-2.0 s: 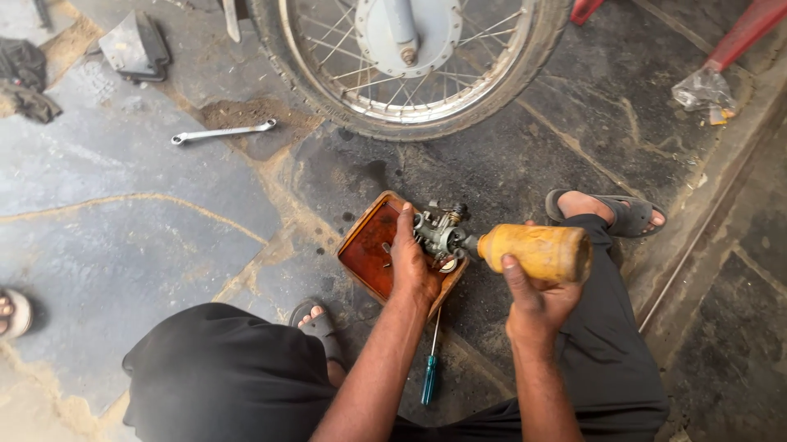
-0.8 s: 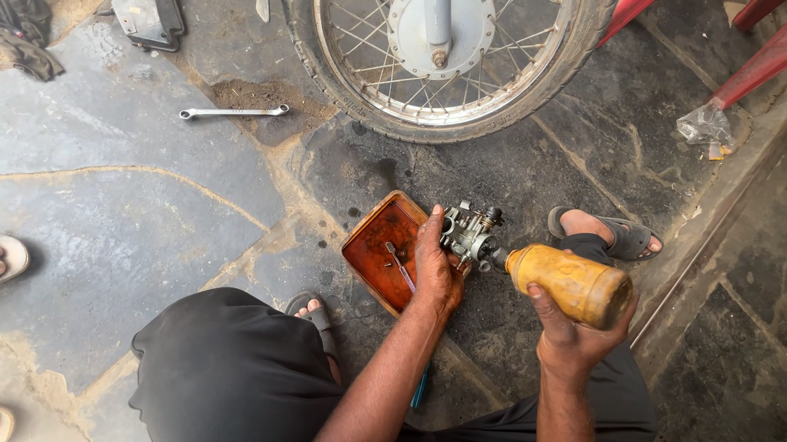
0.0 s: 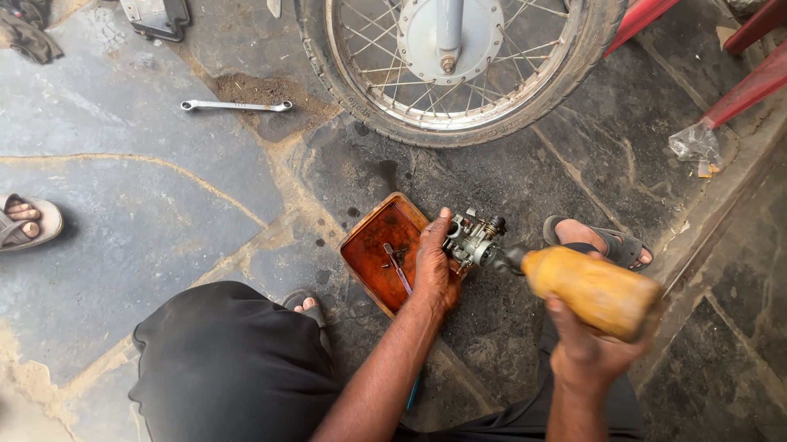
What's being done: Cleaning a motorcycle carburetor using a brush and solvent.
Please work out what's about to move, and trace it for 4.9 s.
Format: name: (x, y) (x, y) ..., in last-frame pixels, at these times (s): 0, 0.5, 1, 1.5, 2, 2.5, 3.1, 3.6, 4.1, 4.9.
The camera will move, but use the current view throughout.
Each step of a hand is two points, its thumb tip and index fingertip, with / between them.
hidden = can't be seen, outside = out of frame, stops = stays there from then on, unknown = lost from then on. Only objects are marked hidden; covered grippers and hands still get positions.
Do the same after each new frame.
metal carburetor: (473, 239) (468, 245) (472, 246) (474, 234) (471, 236) (459, 233) (459, 249) (469, 241) (470, 244) (445, 229)
yellow squeeze bottle: (587, 290) (646, 329) (656, 349) (651, 345) (637, 350) (629, 332) (645, 336) (642, 345) (629, 346) (653, 342)
left hand: (440, 212)/(452, 222) (449, 223)/(448, 219) (443, 221)/(477, 215) (447, 226)/(462, 215) (461, 228)/(458, 224) (464, 229)/(437, 222) (439, 218)/(452, 226) (462, 229)/(458, 226) (462, 229)/(471, 224) (435, 236)/(454, 198)
right hand: (553, 297)/(625, 274) (608, 328)/(713, 308) (617, 354)/(716, 328) (600, 346)/(702, 324) (589, 351)/(697, 320) (581, 324)/(681, 318) (591, 347)/(698, 314) (588, 347)/(688, 334) (594, 346)/(693, 327) (601, 347)/(708, 322)

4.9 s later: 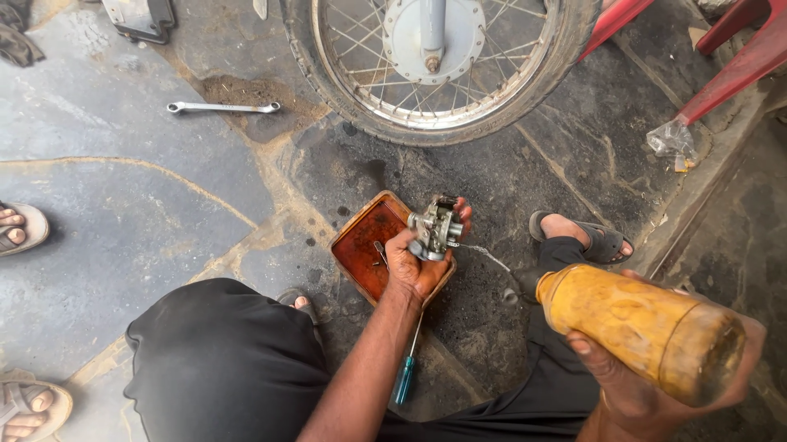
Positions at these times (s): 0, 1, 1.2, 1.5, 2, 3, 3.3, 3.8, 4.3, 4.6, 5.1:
metal carburetor: (435, 228) (456, 232) (454, 243) (459, 244) (458, 228) (459, 234) (462, 234) (453, 236) (416, 241) (421, 238) (403, 238)
yellow squeeze bottle: (635, 330) (618, 330) (623, 333) (626, 338) (613, 311) (597, 307) (597, 303) (601, 286) (499, 308) (507, 300) (507, 300)
left hand: (425, 235)/(443, 198) (436, 213)/(443, 212) (436, 218)/(446, 218) (443, 222)/(452, 214) (440, 216)/(436, 197) (438, 215)/(457, 222) (440, 214)/(462, 222) (433, 214)/(464, 217) (405, 230)/(424, 212) (406, 226)/(424, 207) (381, 221)/(399, 209)
right hand: (585, 337)/(686, 309) (572, 342)/(655, 312) (572, 342)/(677, 309) (573, 341)/(681, 313) (572, 316)/(651, 297) (557, 316)/(632, 296) (557, 308)/(635, 294) (591, 284)/(635, 261) (493, 306)/(504, 301) (404, 272)/(412, 261) (400, 280)/(401, 280)

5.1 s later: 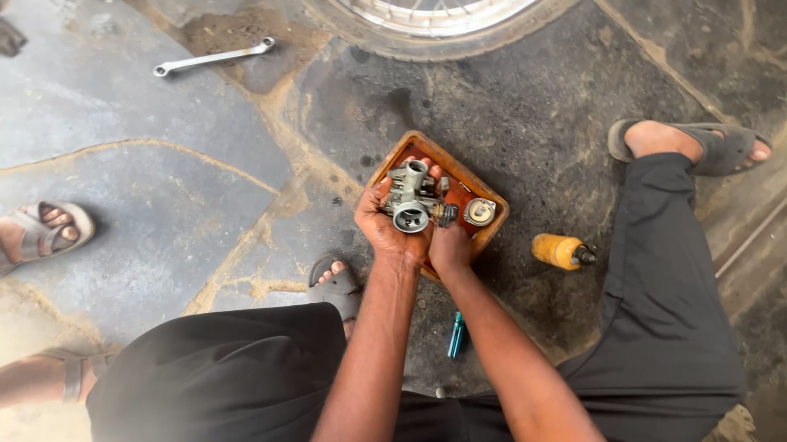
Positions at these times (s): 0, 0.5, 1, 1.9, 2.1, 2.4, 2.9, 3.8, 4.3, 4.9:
metal carburetor: (416, 198) (418, 192) (439, 192) (462, 204) (466, 201) (450, 203) (440, 195) (470, 193) (440, 189) (400, 180)
pink toothbrush: hidden hidden (448, 240) (469, 250) (464, 256) (457, 266) (452, 262) (464, 248) (471, 240) (427, 252)
left hand: (384, 180)/(408, 158) (396, 182)/(406, 152) (426, 185)/(426, 154) (436, 195)/(443, 169) (436, 190)/(450, 164) (434, 188)/(445, 158) (429, 186)/(439, 161) (440, 154)/(452, 141) (414, 159)/(424, 156) (363, 159)/(391, 158)
right hand: (434, 225)/(436, 223) (445, 234)/(447, 233) (465, 275)/(468, 250) (463, 273)/(470, 261) (461, 270)/(467, 251) (461, 284)/(468, 283) (471, 293)/(467, 269) (495, 231)/(482, 240) (484, 271)/(477, 242) (435, 264)/(431, 250)

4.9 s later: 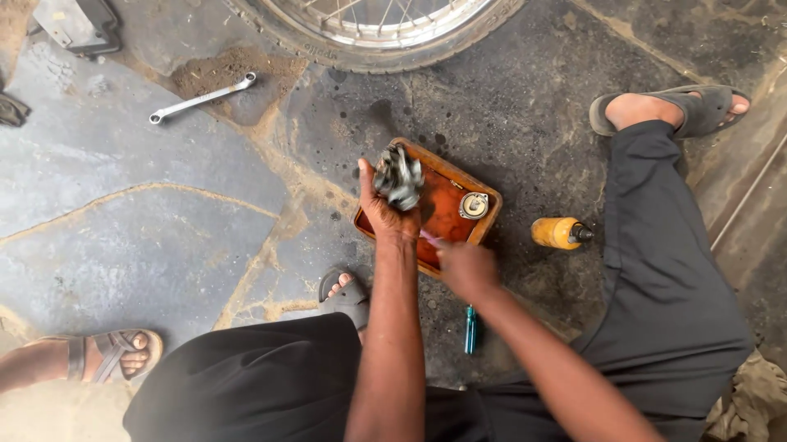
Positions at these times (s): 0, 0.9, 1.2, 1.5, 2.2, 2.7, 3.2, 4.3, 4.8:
metal carburetor: (398, 178) (437, 174) (454, 189) (441, 182) (445, 171) (447, 168) (447, 180) (404, 178) (445, 178)
pink toothbrush: (434, 242) (448, 211) (462, 227) (456, 229) (470, 218) (479, 249) hidden (451, 234) (454, 204)
left hand: (362, 163)/(388, 159) (406, 155)/(423, 145) (422, 165)/(434, 159) (422, 156)/(436, 153) (414, 156)/(426, 146) (425, 158)/(424, 140) (428, 168)/(426, 148) (366, 168)/(391, 158) (433, 155)/(427, 150)
right hand: (444, 253)/(440, 241) (464, 255)/(455, 225) (475, 247)/(471, 231) (475, 272)/(471, 248) (472, 247)/(483, 212) (460, 249)/(453, 222) (456, 219)/(455, 239) (472, 264)/(461, 242) (466, 233)/(464, 214)

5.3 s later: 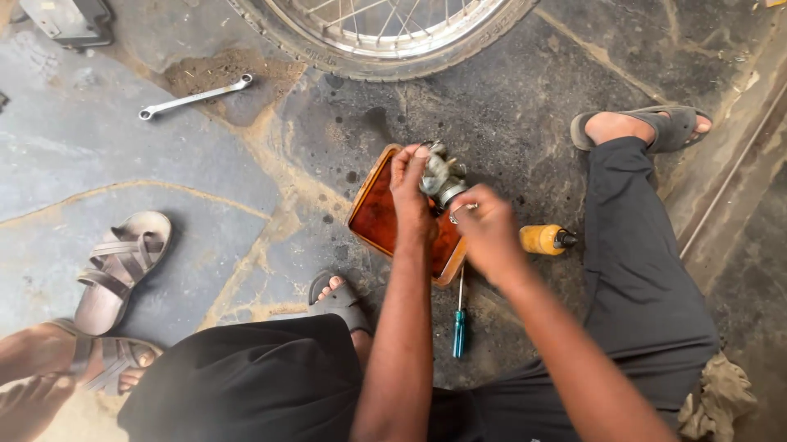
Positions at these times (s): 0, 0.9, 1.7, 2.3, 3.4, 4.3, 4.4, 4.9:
metal carburetor: (441, 174) (420, 187) (402, 197) (419, 190) (453, 184) (393, 175) (402, 173) (415, 170)
pink toothbrush: (439, 217) (438, 235) (444, 241) (434, 240) hidden (452, 230) (431, 223) (422, 223)
left hand: (420, 154)/(424, 146) (404, 167)/(412, 154) (373, 185)/(381, 166) (402, 182)/(407, 157) (431, 158)/(447, 148) (351, 154)/(370, 150) (355, 154)/(380, 152) (381, 147)/(389, 145)
right hand: (453, 206)/(455, 207) (444, 259)/(454, 259) (457, 266)/(457, 258) (440, 254)/(448, 256) (467, 219)/(473, 219) (465, 261)/(470, 256) (452, 258)/(455, 247) (430, 258)/(436, 251)

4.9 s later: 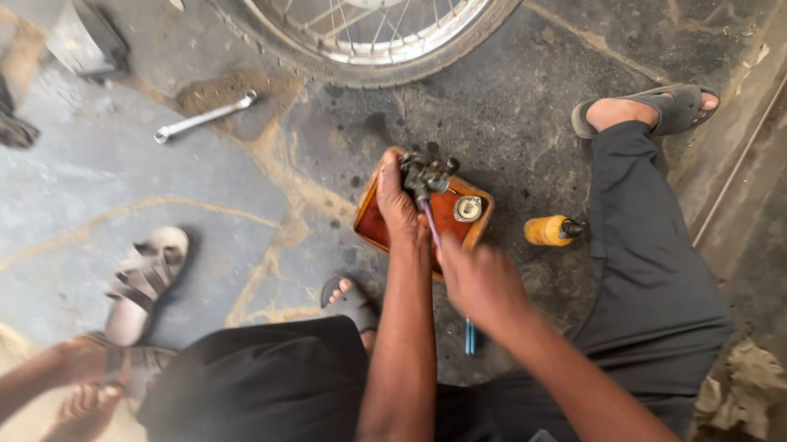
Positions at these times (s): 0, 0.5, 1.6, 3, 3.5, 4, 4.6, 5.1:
metal carburetor: (425, 176) (441, 132) (388, 183) (412, 179) (410, 181) (410, 184) (382, 167) (400, 159)
pink toothbrush: (433, 226) (475, 187) (458, 218) (444, 230) (441, 221) (441, 223) (431, 247) (451, 214)
left hand: (390, 156)/(399, 153) (407, 152)/(398, 130) (365, 182)/(368, 169) (385, 179)/(396, 155) (396, 178)/(402, 161) (384, 173)/(394, 163) (369, 176)/(376, 161) (402, 159)/(390, 138)
right hand: (442, 260)/(448, 252) (496, 210)/(495, 214) (465, 233)/(471, 231) (462, 227)/(452, 233) (455, 244)/(454, 227) (464, 248)/(458, 232) (440, 262)/(441, 252) (481, 258)/(474, 226)

